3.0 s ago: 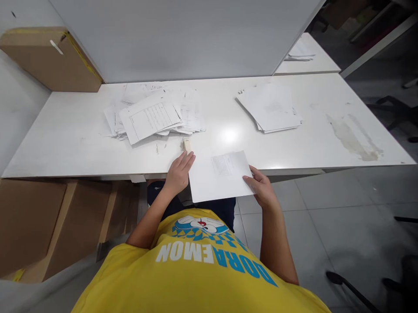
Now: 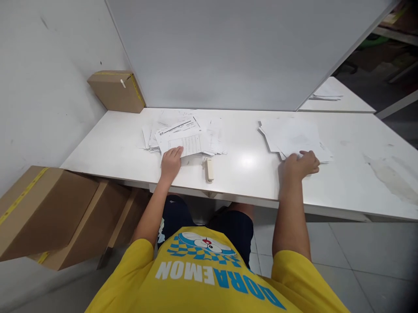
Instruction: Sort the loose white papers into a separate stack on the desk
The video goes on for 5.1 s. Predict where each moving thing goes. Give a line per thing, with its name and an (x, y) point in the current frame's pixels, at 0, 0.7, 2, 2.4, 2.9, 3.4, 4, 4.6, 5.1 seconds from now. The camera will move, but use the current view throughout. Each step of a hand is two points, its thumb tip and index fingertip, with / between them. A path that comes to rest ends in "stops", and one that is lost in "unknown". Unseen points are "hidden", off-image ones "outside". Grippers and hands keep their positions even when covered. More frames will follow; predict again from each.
sheet with light printed table: (185, 143) (204, 153) (241, 160) (245, 184) hidden hidden hidden hidden hidden
form with bold black lines: (176, 129) (176, 129) (187, 137) (218, 177) (217, 177) (242, 166) (284, 169) (267, 170) (241, 202)
left hand: (176, 156)/(183, 148) (193, 165)/(203, 157) (171, 160)/(175, 151) (201, 194)/(210, 187) (197, 190)/(199, 176) (205, 170)/(197, 154) (251, 168)/(245, 155) (239, 168)/(239, 162) (208, 191)/(206, 177)
right hand: (294, 157)/(297, 151) (226, 148)/(219, 147) (257, 174)/(258, 169) (247, 182)/(242, 177) (239, 186)/(241, 175) (270, 176)/(273, 172) (304, 185)/(307, 183) (293, 182)/(291, 181) (270, 209)/(268, 202)

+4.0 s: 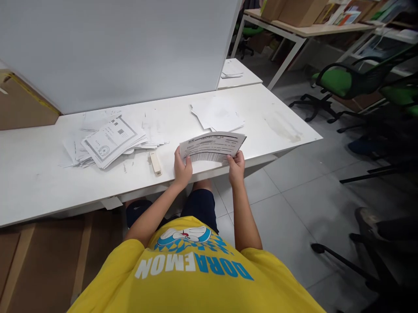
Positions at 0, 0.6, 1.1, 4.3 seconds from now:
form with bold black lines: (212, 146) (200, 152) (190, 187) (217, 120)
bordered certificate sheet: (112, 139) (112, 139) (112, 139) (120, 151)
left hand: (188, 155)/(181, 144) (179, 158)/(178, 152) (158, 190)/(154, 177) (108, 179)/(116, 172)
right hand: (228, 154)/(230, 151) (220, 155)/(220, 154) (212, 182)/(211, 178) (220, 136)/(224, 128)

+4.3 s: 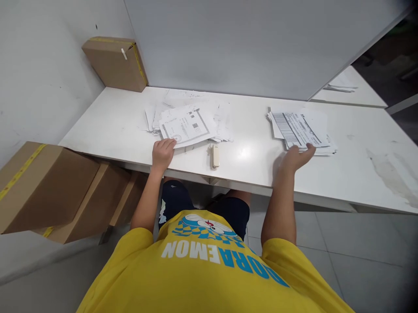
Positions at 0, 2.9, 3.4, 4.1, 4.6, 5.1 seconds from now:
bordered certificate sheet: (187, 127) (197, 135) (194, 136) (202, 127) (229, 122) (239, 131)
right hand: (297, 149)/(307, 142) (221, 142)/(226, 133) (219, 142)/(225, 132) (228, 137)/(234, 129) (251, 142)/(260, 140) (264, 156)/(270, 153)

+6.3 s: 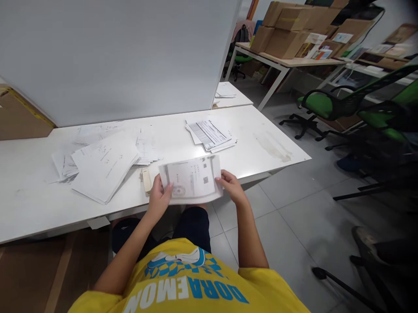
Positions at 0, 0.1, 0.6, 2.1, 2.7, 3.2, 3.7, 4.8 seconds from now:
bordered certificate sheet: (190, 179) (188, 198) (173, 207) (172, 200) (172, 198) (174, 196) (210, 132) (204, 141)
left hand: (171, 184)/(168, 175) (163, 196)/(155, 182) (147, 193)/(150, 179) (149, 188)/(153, 178) (149, 187)/(153, 177) (147, 186)/(152, 177) (148, 189)/(152, 177) (123, 190)/(111, 175)
right hand: (216, 178)/(214, 177) (211, 189)/(208, 186) (195, 199)/(193, 195) (196, 194)/(194, 191) (196, 194)/(194, 191) (202, 191)/(201, 189) (222, 144)/(226, 146) (223, 154)/(223, 150)

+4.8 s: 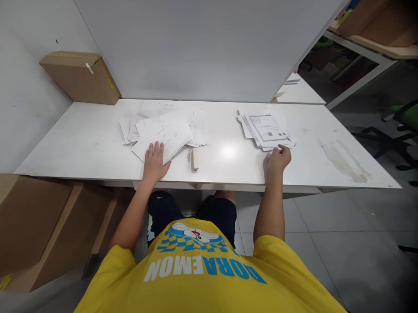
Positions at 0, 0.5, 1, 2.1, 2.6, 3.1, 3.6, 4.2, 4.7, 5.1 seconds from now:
white paper with handwriting: (163, 139) (201, 160) (264, 172) (220, 191) (222, 185) (239, 180) (256, 153) (272, 126) stops
blank white paper: (145, 126) (145, 126) (145, 126) (145, 126) (145, 126) (145, 126) (145, 126) (161, 132) (191, 166) (221, 156)
left hand: (171, 160)/(163, 144) (180, 170)/(187, 157) (225, 191)/(236, 178) (195, 187)/(188, 177) (194, 175)/(194, 163) (186, 175)/(196, 161) (188, 173)/(194, 159) (151, 146)/(156, 141) (177, 167)/(177, 178) (209, 154)/(207, 161)
right hand: (276, 149)/(277, 146) (255, 153)/(236, 154) (271, 178)/(275, 177) (240, 190)/(238, 186) (243, 185)/(241, 181) (264, 178)/(262, 176) unknown

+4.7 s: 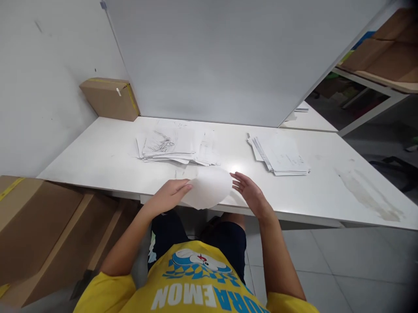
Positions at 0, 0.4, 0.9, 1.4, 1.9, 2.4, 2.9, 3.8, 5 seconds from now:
blank white paper: (206, 187) (234, 179) (260, 182) (262, 185) (261, 188) (234, 211) (232, 206) (232, 205) (286, 152)
left hand: (192, 186)/(190, 197) (224, 176)/(221, 182) (234, 171)/(235, 164) (242, 182)/(235, 165) (243, 185)/(237, 171) (208, 181)/(211, 169) (211, 180)/(212, 173) (210, 183)/(215, 186) (213, 185)/(216, 178)
right hand: (252, 189)/(234, 173) (257, 177)/(251, 167) (288, 186)/(281, 186) (288, 189)/(287, 186) (278, 190)/(276, 184) (261, 216)/(254, 207) (256, 215)/(251, 206) (256, 212)/(251, 203) (297, 184)/(310, 180)

